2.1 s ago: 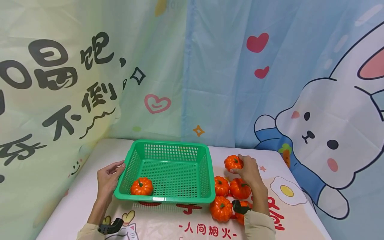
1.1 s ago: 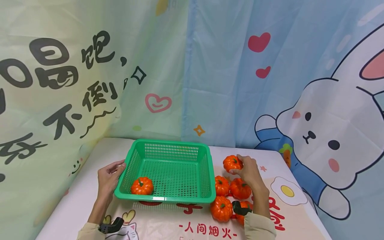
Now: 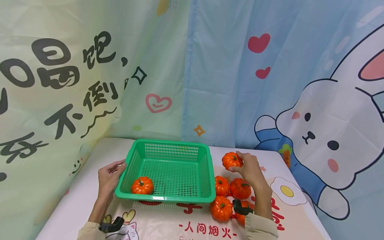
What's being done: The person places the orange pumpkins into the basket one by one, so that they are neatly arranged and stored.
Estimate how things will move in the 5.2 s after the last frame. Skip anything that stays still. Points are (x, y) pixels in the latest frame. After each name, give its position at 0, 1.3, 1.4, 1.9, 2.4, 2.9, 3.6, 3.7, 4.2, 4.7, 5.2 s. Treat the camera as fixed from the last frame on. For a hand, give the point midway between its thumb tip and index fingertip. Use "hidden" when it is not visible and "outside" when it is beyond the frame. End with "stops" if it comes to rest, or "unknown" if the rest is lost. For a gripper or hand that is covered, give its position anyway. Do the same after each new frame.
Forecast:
small orange pumpkin: (232, 161) (224, 155) (222, 156) (215, 157) (206, 158) (200, 159) (192, 160) (191, 161) (183, 161) (177, 161) (171, 160)
right hand: (236, 159) (227, 153) (226, 153) (217, 154) (210, 154) (203, 155) (195, 157) (194, 157) (185, 159) (179, 161) (173, 162)

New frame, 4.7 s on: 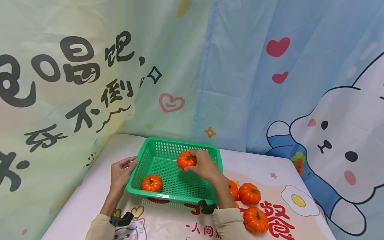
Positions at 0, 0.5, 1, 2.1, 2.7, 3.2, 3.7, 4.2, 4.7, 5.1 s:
small orange pumpkin: (187, 161) (181, 160) (176, 160) (169, 158) (165, 159) (162, 160) (161, 163) (160, 165) stops
right hand: (189, 162) (183, 162) (179, 162) (173, 158) (169, 157) (166, 160) (165, 160) (164, 162) stops

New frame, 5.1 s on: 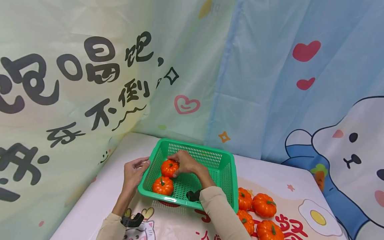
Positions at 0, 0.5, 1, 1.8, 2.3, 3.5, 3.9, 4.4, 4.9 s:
right hand: (175, 165) (175, 165) (175, 165) (185, 161) (196, 161) (223, 167) (228, 169) (237, 170) (244, 173)

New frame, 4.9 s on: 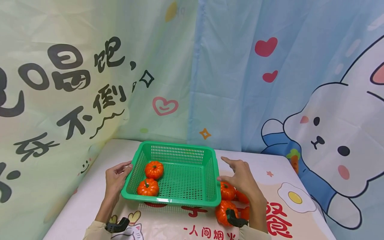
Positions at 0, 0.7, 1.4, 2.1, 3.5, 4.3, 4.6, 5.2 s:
right hand: (223, 165) (228, 172) (226, 181) (225, 184) (226, 182) (228, 181) (228, 181) (231, 180)

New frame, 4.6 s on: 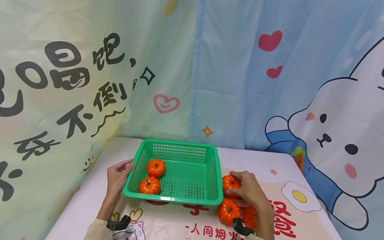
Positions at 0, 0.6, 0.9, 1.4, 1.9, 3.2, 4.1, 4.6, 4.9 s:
small orange pumpkin: (232, 185) (233, 184) (235, 184) (236, 184) (237, 183) (231, 180) (224, 178) (214, 178) (208, 179)
right hand: (231, 179) (233, 179) (234, 179) (236, 179) (236, 178) (230, 175) (223, 173) (213, 174) (207, 175)

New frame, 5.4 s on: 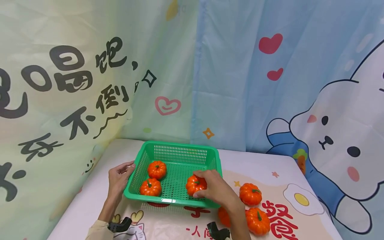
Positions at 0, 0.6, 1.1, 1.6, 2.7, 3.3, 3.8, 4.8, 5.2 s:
small orange pumpkin: (197, 185) (186, 187) (180, 189) (176, 189) (172, 189) stops
right hand: (196, 184) (185, 184) (179, 187) (177, 186) (175, 186) (174, 187) (174, 187) (183, 178) (195, 172)

